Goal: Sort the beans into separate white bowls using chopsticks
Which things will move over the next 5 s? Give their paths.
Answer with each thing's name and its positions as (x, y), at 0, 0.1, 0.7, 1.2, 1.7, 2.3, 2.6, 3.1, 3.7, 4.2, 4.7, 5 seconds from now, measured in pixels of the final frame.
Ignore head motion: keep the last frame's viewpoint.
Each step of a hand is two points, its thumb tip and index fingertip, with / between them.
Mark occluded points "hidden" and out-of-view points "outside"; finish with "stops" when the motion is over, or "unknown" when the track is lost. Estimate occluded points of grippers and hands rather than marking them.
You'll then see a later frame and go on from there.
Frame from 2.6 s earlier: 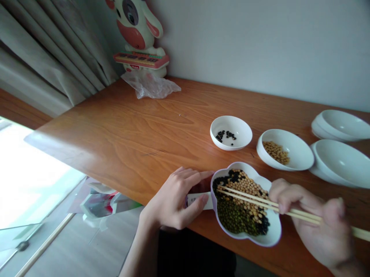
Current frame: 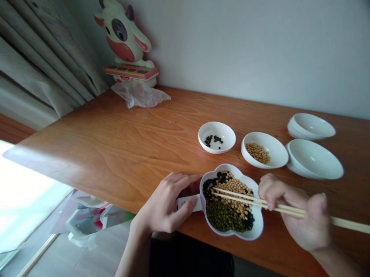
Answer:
pair of wooden chopsticks: (291, 211) (289, 211) (288, 208) (298, 197) (305, 188) (284, 211) (287, 213) (291, 215) (293, 213) (290, 213) (292, 216) (299, 204)
right hand: (335, 198)/(274, 215) (331, 196)/(274, 216) (329, 193)/(275, 215) unknown

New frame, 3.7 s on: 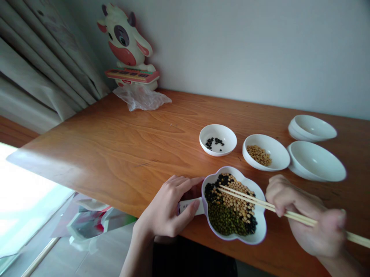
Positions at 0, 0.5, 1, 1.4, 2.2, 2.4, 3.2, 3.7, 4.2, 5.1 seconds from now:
pair of wooden chopsticks: (296, 217) (293, 217) (295, 220) (303, 207) (302, 215) (301, 216) (301, 215) (301, 212) (297, 216) (292, 209)
right hand: (351, 220)/(285, 221) (337, 217)/(280, 221) (325, 218)/(276, 222) outside/(301, 215) (339, 213)/(282, 216) (338, 214)/(281, 215) (339, 211)/(282, 216) (344, 210)/(281, 213) (326, 212)/(278, 214) (318, 198)/(274, 211)

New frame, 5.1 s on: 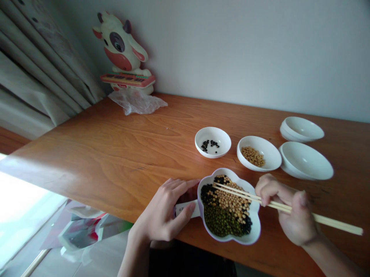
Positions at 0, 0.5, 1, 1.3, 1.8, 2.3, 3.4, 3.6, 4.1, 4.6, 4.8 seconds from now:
pair of wooden chopsticks: (283, 208) (292, 208) (290, 209) (298, 205) (314, 179) (292, 208) (296, 213) (297, 211) (294, 211) (316, 205) outside
right hand: (306, 196)/(267, 210) (328, 200)/(276, 211) (313, 196)/(272, 212) (366, 203)/(288, 208) outside/(325, 186) (322, 196)/(276, 210) (324, 208)/(275, 215) (336, 208)/(277, 212) (316, 203)/(274, 213) outside/(304, 208) outside/(350, 195)

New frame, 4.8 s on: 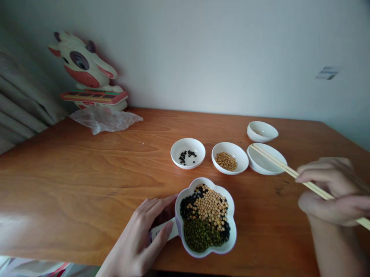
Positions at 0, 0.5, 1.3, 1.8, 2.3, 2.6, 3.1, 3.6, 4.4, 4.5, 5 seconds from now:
pair of wooden chopsticks: (309, 185) (316, 177) (249, 213) (251, 211) (264, 194) (269, 186) (247, 213) (244, 213) (269, 179) (272, 176) (258, 210)
right hand: (369, 207)/(297, 184) outside/(312, 182) (263, 198)/(240, 220) (278, 195)/(245, 219) unknown

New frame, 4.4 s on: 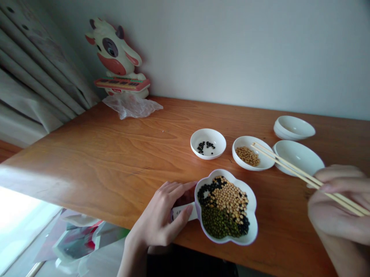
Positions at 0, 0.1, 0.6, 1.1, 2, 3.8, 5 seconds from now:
pair of wooden chopsticks: (302, 180) (305, 177) (288, 210) (277, 210) (280, 210) hidden (281, 204)

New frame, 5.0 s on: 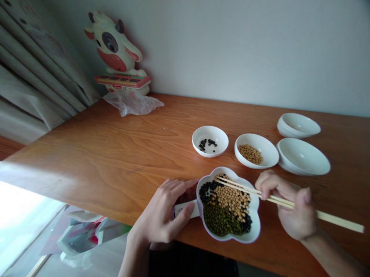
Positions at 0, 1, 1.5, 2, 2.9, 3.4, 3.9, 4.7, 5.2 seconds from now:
pair of wooden chopsticks: (286, 203) (320, 174) (294, 206) (293, 207) (286, 210) (294, 207) (292, 207) (290, 207) (296, 207)
right hand: (317, 191)/(269, 204) outside/(347, 188) (343, 198)/(281, 211) (328, 198)/(278, 212) (319, 204)/(272, 213) (333, 198)/(278, 211) unknown

